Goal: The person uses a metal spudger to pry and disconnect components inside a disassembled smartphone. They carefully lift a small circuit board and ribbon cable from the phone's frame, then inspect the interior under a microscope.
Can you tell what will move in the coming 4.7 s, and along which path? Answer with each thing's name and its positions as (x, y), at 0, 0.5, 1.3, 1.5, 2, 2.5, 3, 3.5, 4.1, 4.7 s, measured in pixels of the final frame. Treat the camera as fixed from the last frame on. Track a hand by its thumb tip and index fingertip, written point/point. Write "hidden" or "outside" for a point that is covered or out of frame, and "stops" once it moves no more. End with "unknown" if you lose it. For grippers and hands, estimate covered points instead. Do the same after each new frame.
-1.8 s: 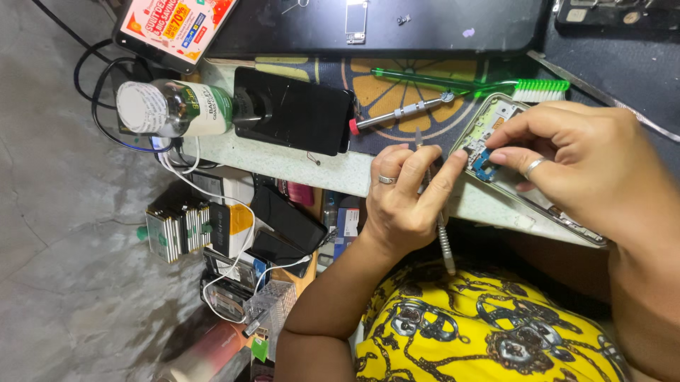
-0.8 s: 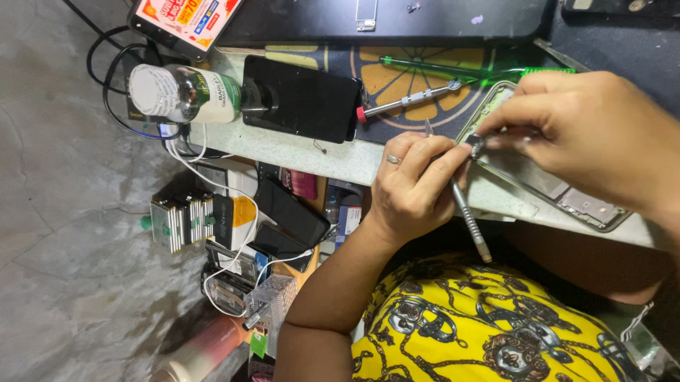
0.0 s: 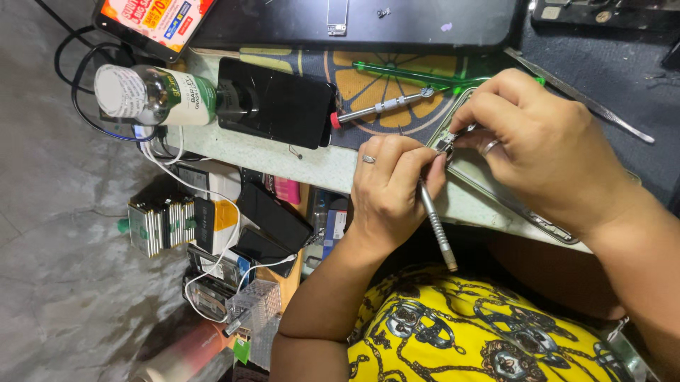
metal spudger with blade tip: (428, 204) (427, 204) (415, 203) (413, 206) (405, 204) (397, 197) (401, 217) (384, 208) (359, 21) (369, 26)
green smartphone frame: (499, 183) (499, 183) (511, 154) (519, 150) (524, 146) (535, 159) (535, 179) (608, 155) outside outside
small blue circuit board: (446, 141) (444, 141) (448, 136) (448, 136) (450, 141) (439, 127) (443, 155) (441, 123) outside outside
orange ribbon cable: hidden hidden hidden hidden hidden hidden (510, 287) (506, 263) (522, 83) (519, 84)
left hand: (442, 157)/(433, 155) (439, 155)/(430, 151) (436, 153)/(425, 157) (434, 153)/(427, 155) (439, 155)/(424, 154) (425, 146)/(415, 154) (429, 165)/(421, 171) (425, 136)/(416, 141) outside outside
right hand: (475, 135)/(465, 122) (462, 133)/(460, 118) (480, 201)/(501, 180) (489, 193)/(512, 188) (490, 194)/(505, 180) (496, 274)/(498, 258) (507, 183)/(485, 205) (528, 152)/(496, 164) outside outside

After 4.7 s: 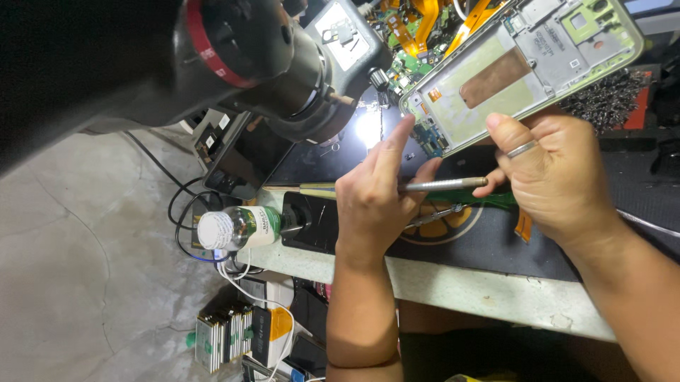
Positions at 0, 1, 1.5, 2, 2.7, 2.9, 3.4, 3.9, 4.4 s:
metal spudger with blade tip: (402, 188) (401, 189) (403, 190) (402, 190) (401, 197) (399, 196) (359, 243) (377, 214) (393, 218)
green smartphone frame: (518, 72) (525, 72) (524, 72) (525, 71) (518, 71) (513, 71) (513, 73) (501, 80) (493, 91)
small blue circuit board: (428, 138) (430, 141) (430, 140) (432, 140) (437, 154) (437, 156) (440, 154) (437, 161) (439, 167)
orange ribbon cable: (524, 223) (528, 222) (530, 221) (531, 223) (530, 230) stops
left hand: (439, 162)/(408, 114) (441, 163)/(407, 121) (443, 165)/(409, 123) (444, 167)/(409, 122) (451, 176)/(412, 136) (451, 176)/(414, 138) (353, 263)/(398, 187) (430, 187)/(413, 166) (431, 176)/(421, 169)
right hand: (493, 117)/(479, 145) (504, 119)/(481, 134) (505, 118)/(482, 132) (506, 118)/(483, 131) (472, 145)/(468, 117) (467, 155)/(468, 112) (470, 156)/(473, 105) (474, 140)/(457, 124) (470, 146)/(448, 131)

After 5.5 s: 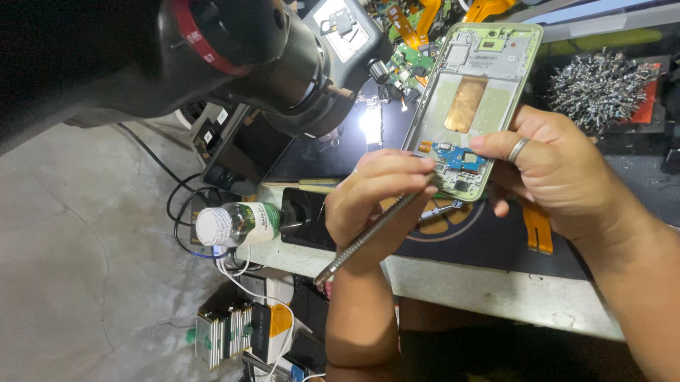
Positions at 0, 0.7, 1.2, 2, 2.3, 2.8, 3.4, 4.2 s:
metal spudger with blade tip: (374, 228) (396, 230) (407, 239) (422, 238) (424, 242) (423, 237) (430, 196) (421, 215)
green smartphone frame: (473, 108) (472, 108) (476, 105) (476, 101) (474, 100) (474, 97) (467, 92) (474, 86)
small blue circuit board: (459, 158) (456, 158) (459, 154) (462, 148) (462, 147) (463, 144) (462, 166) (461, 201)
left hand: (437, 188)/(419, 179) (457, 195)/(437, 194) (465, 191)/(441, 198) (475, 188)/(456, 194) (476, 187)/(458, 193) (475, 184)/(457, 189) (458, 188)/(456, 172) (463, 212)/(451, 212)
right hand: (479, 138)/(456, 133) (478, 139)/(455, 135) (481, 135)/(458, 130) (482, 131)/(458, 128) (482, 130)/(460, 126) (481, 126)/(462, 120) (474, 134)/(459, 133) (467, 170)/(454, 141)

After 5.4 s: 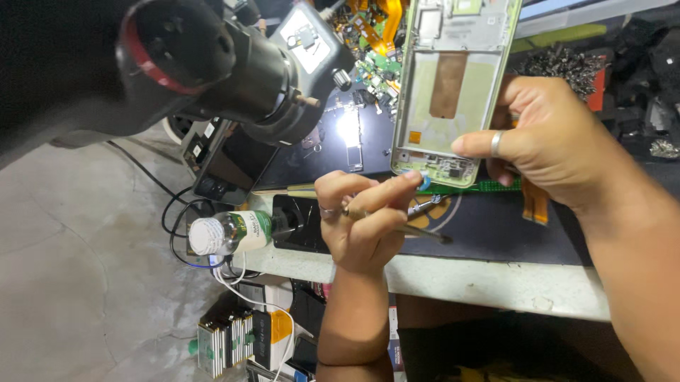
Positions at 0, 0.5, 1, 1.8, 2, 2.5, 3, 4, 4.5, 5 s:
metal spudger with blade tip: (377, 220) (379, 217) (400, 256) (386, 212) (392, 231) (396, 206) (399, 223) (400, 230) (408, 232) (426, 248)
green smartphone frame: (455, 80) (449, 92) (444, 95) (437, 100) (439, 135) stops
small blue circuit board: (422, 180) (412, 168) (418, 191) (429, 174) (421, 177) (430, 144) (434, 147) (425, 142) (425, 143) (427, 151)
orange ribbon cable: (534, 203) (545, 201) hidden hidden hidden (533, 209) (528, 207) (512, 210) (507, 212) (502, 225)
left hand: (419, 181)/(401, 210) (408, 178)/(394, 208) (412, 210)/(417, 235) (422, 180)/(413, 205) (422, 182)/(416, 215) (436, 188)/(419, 175) (427, 172)/(419, 158) (426, 165)/(424, 162) (427, 165)/(429, 163) (434, 180)/(431, 174)
right hand: (458, 141)/(449, 123) (459, 135)/(445, 125) (451, 132)/(449, 89) (464, 133)/(481, 59) (456, 148)/(449, 130) (450, 138)/(444, 130) (455, 135)/(441, 127) (445, 141)/(434, 129) (444, 144)/(433, 131) (447, 151)/(435, 141)

